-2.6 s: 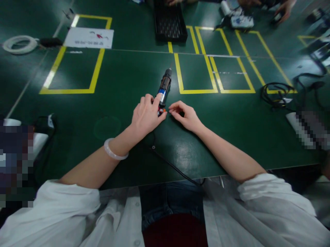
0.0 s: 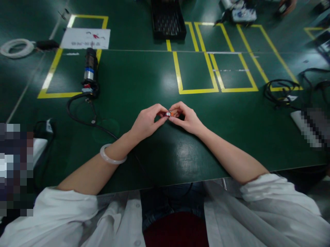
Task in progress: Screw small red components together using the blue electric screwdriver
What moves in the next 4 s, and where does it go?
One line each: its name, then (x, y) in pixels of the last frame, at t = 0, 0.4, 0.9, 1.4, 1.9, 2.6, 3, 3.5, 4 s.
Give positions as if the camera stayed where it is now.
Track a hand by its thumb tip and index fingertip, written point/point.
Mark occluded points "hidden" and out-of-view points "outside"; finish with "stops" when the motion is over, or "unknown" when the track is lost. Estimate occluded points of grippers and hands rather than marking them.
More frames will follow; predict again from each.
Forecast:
blue and black electric screwdriver: (90, 71) (90, 71) (90, 71) (126, 83) (166, 97) (168, 98) (168, 96) (156, 92) (93, 74)
small red and orange component: (169, 114) (169, 113) (168, 114) (169, 113) (171, 113) (168, 116) (168, 115) (151, 111) (95, 91)
left hand: (168, 117)/(167, 115) (166, 116)/(166, 109) (108, 88)/(86, 71) unknown
right hand: (168, 119)/(170, 114) (170, 118)/(170, 114) (169, 118)/(170, 114) (169, 117)/(171, 114) (171, 117)/(173, 115) (170, 117)/(169, 117) (172, 114)/(171, 115) stops

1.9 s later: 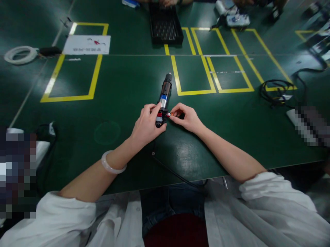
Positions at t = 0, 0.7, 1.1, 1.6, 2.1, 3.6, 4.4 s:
blue and black electric screwdriver: (164, 99) (166, 99) (166, 97) (155, 94) (94, 78) (81, 77) (81, 77)
small red and orange component: (170, 115) (167, 117) (167, 117) (151, 113) (96, 95) (166, 119) (167, 115)
left hand: (163, 124)/(162, 103) (164, 125)/(162, 104) (168, 119)/(164, 100) (154, 116)/(149, 97) (107, 94)/(93, 85) (165, 115)/(170, 105) (167, 118)/(166, 115)
right hand: (170, 118)/(172, 116) (169, 118)/(169, 118) (171, 115)/(170, 116) (173, 113)/(171, 113) (172, 114)/(171, 115) (167, 123)/(166, 120) (168, 119)/(169, 115)

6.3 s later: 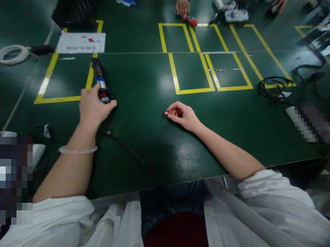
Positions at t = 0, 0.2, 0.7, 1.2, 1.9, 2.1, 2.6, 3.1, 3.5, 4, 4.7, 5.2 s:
blue and black electric screwdriver: hidden (133, 84) (165, 97) (165, 98) (142, 87) (116, 80) (84, 77) stops
small red and orange component: (168, 113) (168, 113) (168, 117) (165, 116) (138, 107) (114, 98) (88, 92) (96, 83) (167, 119) stops
right hand: (168, 117)/(168, 112) (168, 116)/(169, 112) (169, 118)/(171, 118) (169, 117)/(167, 119) (171, 115)/(169, 114) (169, 115)/(168, 115) (169, 116)/(167, 116) (169, 117)/(167, 117) (167, 122)/(166, 116) (168, 120)/(169, 117) (169, 120)/(167, 115) (168, 119)/(166, 115)

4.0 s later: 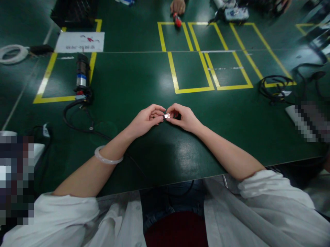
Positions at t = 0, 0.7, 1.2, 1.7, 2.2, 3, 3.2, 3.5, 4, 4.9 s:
left hand: (165, 119)/(165, 112) (165, 119)/(163, 114) (165, 119)/(164, 115) (164, 117)/(165, 113) (165, 118)/(164, 114) (165, 118)/(164, 114) (164, 118)/(164, 114) (164, 115)/(164, 115) (165, 114)/(165, 118) (160, 111)/(160, 108)

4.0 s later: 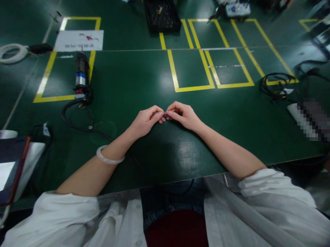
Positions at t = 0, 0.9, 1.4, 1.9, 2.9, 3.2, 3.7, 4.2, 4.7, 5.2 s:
blue and black electric screwdriver: (81, 75) (81, 75) (81, 75) (101, 79) (163, 95) (163, 94) (160, 92) (91, 74) (73, 75) (74, 74)
small red and orange component: (166, 114) (166, 113) (166, 113) (167, 112) (166, 113) (165, 114) (159, 112) (95, 92) (79, 91) (109, 79)
left hand: (164, 113)/(164, 117) (160, 109)/(160, 107) (99, 96)/(79, 97) (119, 101)/(109, 95) (165, 122)/(159, 101) (166, 122)/(159, 100) (161, 115)/(156, 95) (109, 90)/(91, 82) (119, 98)/(100, 81) (112, 83)/(111, 77)

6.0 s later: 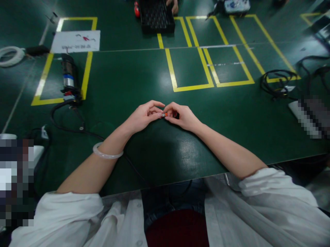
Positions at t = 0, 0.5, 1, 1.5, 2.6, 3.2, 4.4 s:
left hand: (165, 115)/(165, 107) (164, 118)/(164, 110) (165, 117)/(163, 113) (166, 116)/(164, 113) (165, 114)/(164, 112) (164, 111)/(164, 109) (134, 93)/(126, 80)

